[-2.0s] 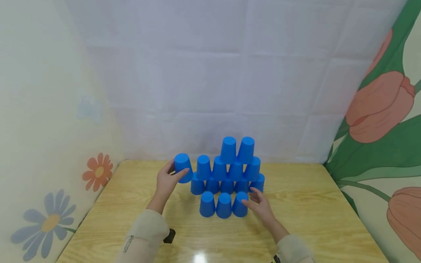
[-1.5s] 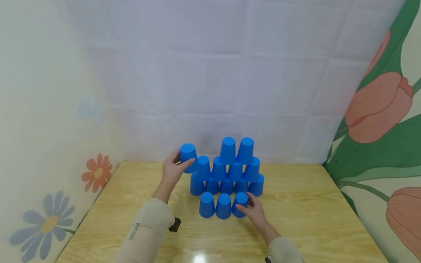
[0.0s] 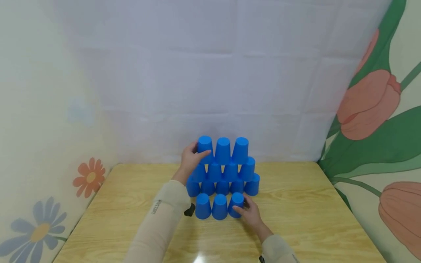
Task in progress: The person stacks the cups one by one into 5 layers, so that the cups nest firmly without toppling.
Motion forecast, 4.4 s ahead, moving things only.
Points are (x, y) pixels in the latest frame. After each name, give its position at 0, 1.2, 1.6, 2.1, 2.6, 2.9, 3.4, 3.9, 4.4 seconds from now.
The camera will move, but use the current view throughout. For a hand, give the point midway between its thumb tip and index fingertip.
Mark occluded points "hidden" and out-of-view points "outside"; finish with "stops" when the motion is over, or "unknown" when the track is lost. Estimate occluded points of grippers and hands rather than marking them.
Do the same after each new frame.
blue plastic cup: (236, 205) (236, 205) (236, 205) (237, 205) (239, 195) (239, 187) (240, 169) (239, 154) (240, 137)
left hand: (192, 144) (190, 144) (181, 148) (176, 158) (181, 176) (187, 187) (190, 195) stops
right hand: (222, 197) (223, 196) (222, 196) (223, 195) (226, 186) (225, 179) (226, 162) (226, 146) (226, 132)

